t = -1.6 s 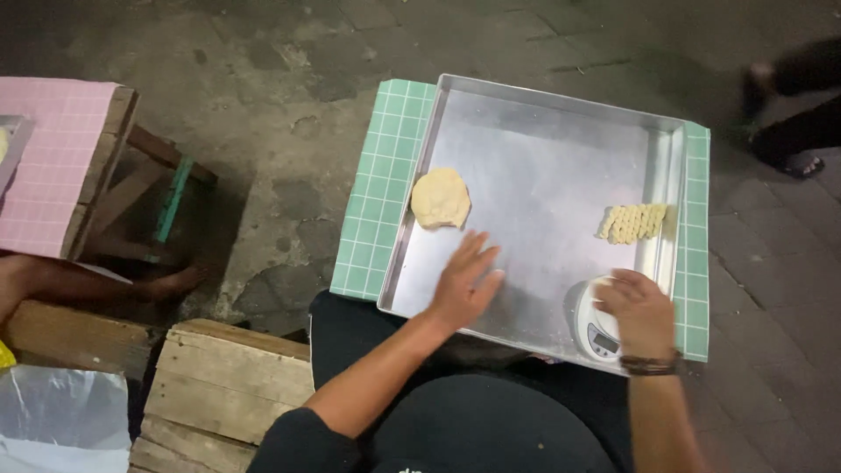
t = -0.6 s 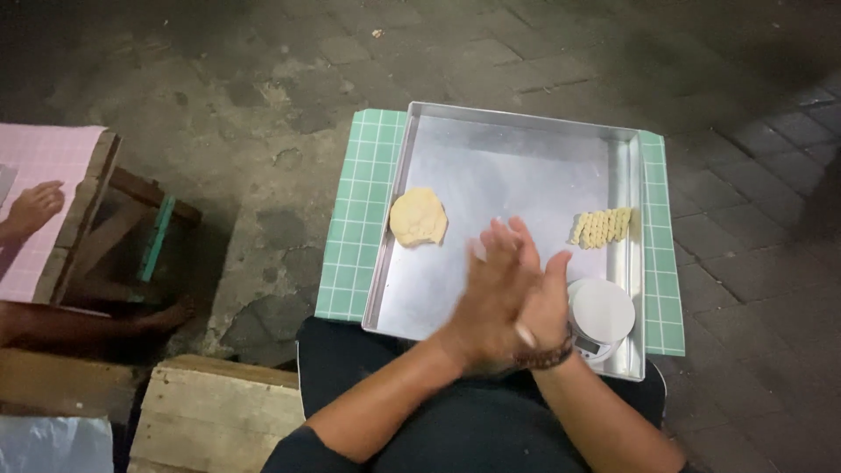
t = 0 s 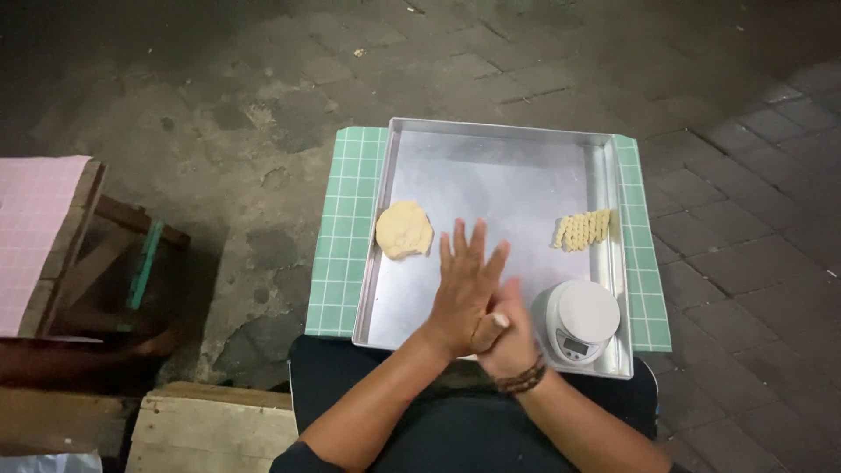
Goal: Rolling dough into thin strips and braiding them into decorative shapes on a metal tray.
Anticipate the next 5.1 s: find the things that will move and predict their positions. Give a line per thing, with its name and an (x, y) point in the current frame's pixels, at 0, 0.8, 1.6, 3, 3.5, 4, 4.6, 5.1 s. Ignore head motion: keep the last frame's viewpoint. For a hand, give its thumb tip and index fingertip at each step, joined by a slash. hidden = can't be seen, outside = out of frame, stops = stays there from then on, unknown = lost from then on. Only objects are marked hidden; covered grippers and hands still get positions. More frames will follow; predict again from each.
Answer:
left hand: (514, 334)/(520, 251) (453, 283)/(445, 219) (464, 285)/(467, 282) (429, 268)/(421, 259) (455, 264)/(462, 246) (528, 378)/(543, 290) (526, 359)/(523, 266) (539, 383)/(561, 301)
right hand: (532, 276)/(487, 249) (464, 283)/(446, 270) (470, 273)/(463, 264) (467, 294)/(467, 285) (464, 291)/(457, 285) (543, 304)/(516, 255) (533, 267)/(489, 238) (547, 268)/(500, 238)

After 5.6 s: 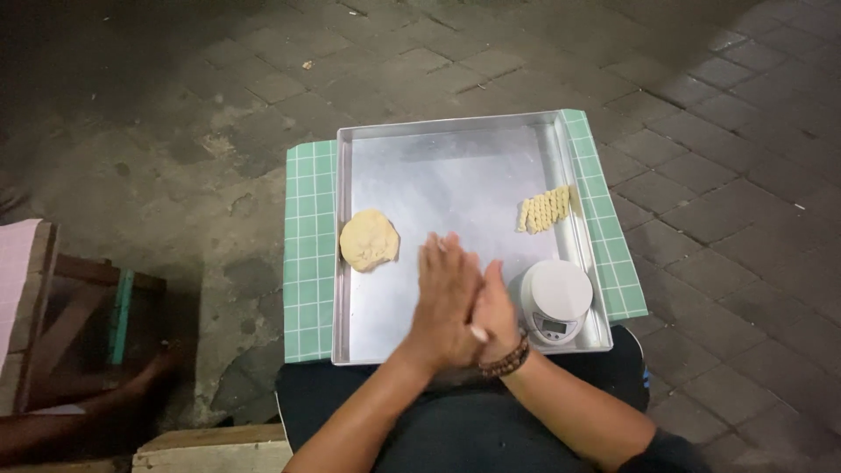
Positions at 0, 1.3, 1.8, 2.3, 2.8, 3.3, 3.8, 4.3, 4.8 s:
left hand: (491, 342)/(481, 258) (479, 326)/(469, 249) (504, 357)/(495, 271) (492, 339)/(480, 263) (489, 349)/(481, 266) (485, 339)/(478, 264) (479, 338)/(470, 262) (487, 353)/(483, 274) (480, 336)/(470, 253)
right hand: (492, 263)/(443, 243) (477, 257)/(433, 243) (489, 258)/(443, 243) (484, 259)/(433, 251) (484, 249)/(432, 245) (473, 265)/(429, 258) (478, 263)/(428, 256) (477, 256)/(428, 250) (488, 265)/(434, 250)

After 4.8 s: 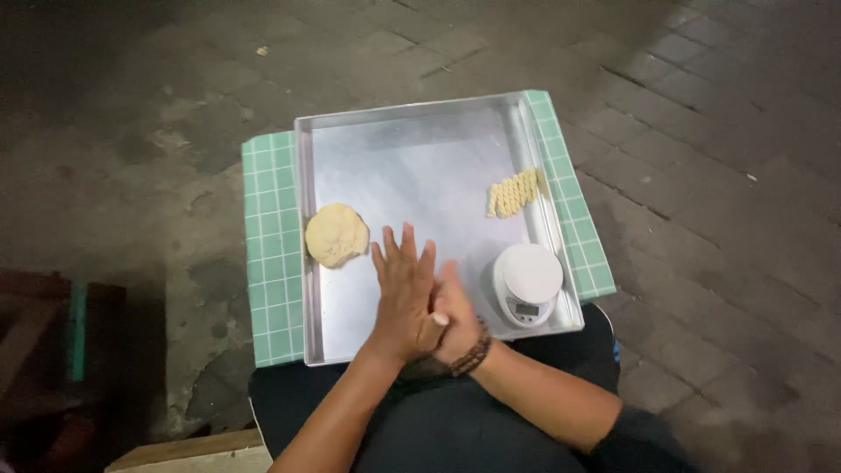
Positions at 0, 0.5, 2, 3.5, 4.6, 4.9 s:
left hand: (453, 330)/(438, 246) (479, 348)/(464, 273) (463, 339)/(459, 265) (481, 350)/(468, 277) (486, 358)/(474, 281) (477, 350)/(471, 277)
right hand: (458, 255)/(403, 243) (469, 252)/(412, 230) (464, 261)/(408, 246) (472, 263)/(417, 247) (482, 266)/(423, 250) (472, 265)/(419, 246)

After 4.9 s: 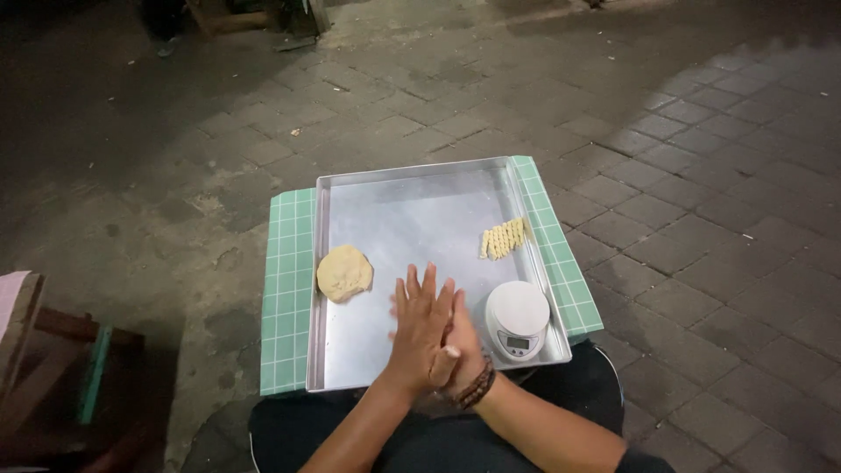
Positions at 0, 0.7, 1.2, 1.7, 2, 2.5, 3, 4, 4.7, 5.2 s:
left hand: (457, 349)/(451, 286) (436, 333)/(439, 273) (452, 339)/(441, 274) (446, 334)/(450, 275) (453, 340)/(456, 282) (437, 323)/(430, 266) (449, 334)/(439, 273) (439, 332)/(430, 270) (440, 333)/(429, 274) (445, 341)/(446, 280)
right hand: (461, 289)/(415, 276) (447, 291)/(399, 286) (458, 281)/(408, 273) (445, 284)/(406, 275) (443, 294)/(409, 283) (444, 287)/(404, 277) (454, 277)/(406, 269) (454, 281)/(406, 273) (455, 280)/(409, 269) (448, 284)/(405, 279)

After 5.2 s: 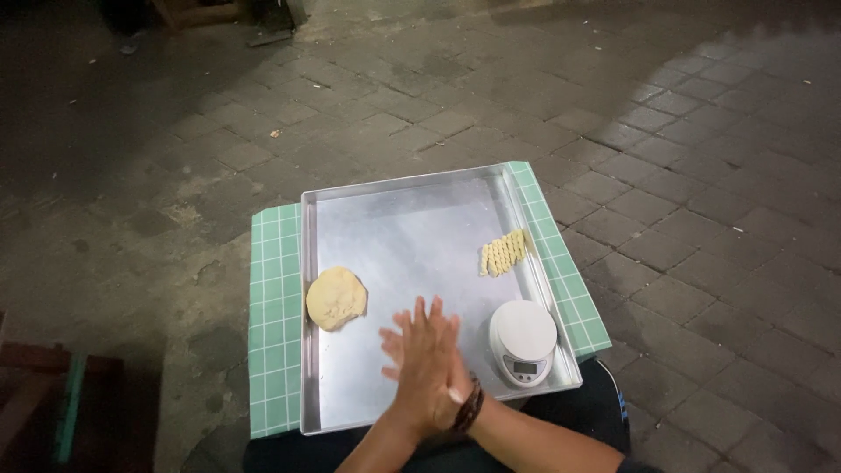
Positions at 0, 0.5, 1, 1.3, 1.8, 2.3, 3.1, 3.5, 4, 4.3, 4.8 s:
left hand: (457, 388)/(453, 316) (449, 372)/(430, 300) (438, 386)/(439, 315) (456, 385)/(442, 310) (459, 395)/(456, 316) (442, 375)/(434, 306) (422, 388)/(418, 311) (444, 395)/(432, 320) (440, 363)/(414, 309) (422, 392)/(414, 306) (442, 408)/(433, 317)
right hand: (451, 312)/(404, 304) (456, 314)/(405, 300) (460, 308)/(410, 293) (459, 313)/(411, 297) (446, 326)/(408, 306) (437, 330)/(399, 316) (454, 336)/(412, 307) (468, 323)/(429, 298) (454, 340)/(412, 312) (461, 340)/(414, 307) (463, 331)/(422, 304)

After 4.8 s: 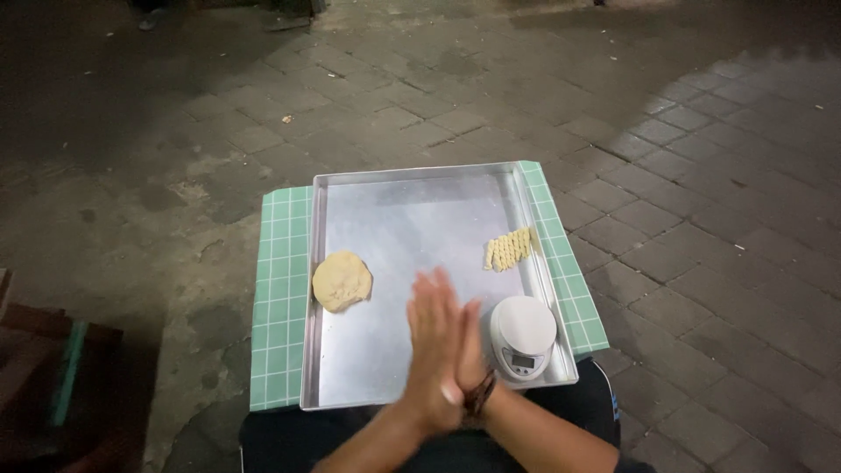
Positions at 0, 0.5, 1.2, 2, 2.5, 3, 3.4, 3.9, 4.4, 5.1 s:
left hand: (446, 384)/(441, 298) (432, 372)/(424, 288) (417, 353)/(417, 280) (436, 365)/(442, 295) (443, 370)/(446, 297) (436, 358)/(439, 289) (422, 353)/(423, 287) (425, 338)/(420, 281) (430, 355)/(426, 289) unknown
right hand: (466, 318)/(427, 291) (463, 326)/(420, 291) (481, 298)/(450, 265) (475, 302)/(437, 270) (448, 315)/(415, 290) (471, 293)/(438, 266) (445, 320)/(409, 292) (483, 288)/(448, 262) (461, 310)/(429, 281) (456, 308)/(425, 284)

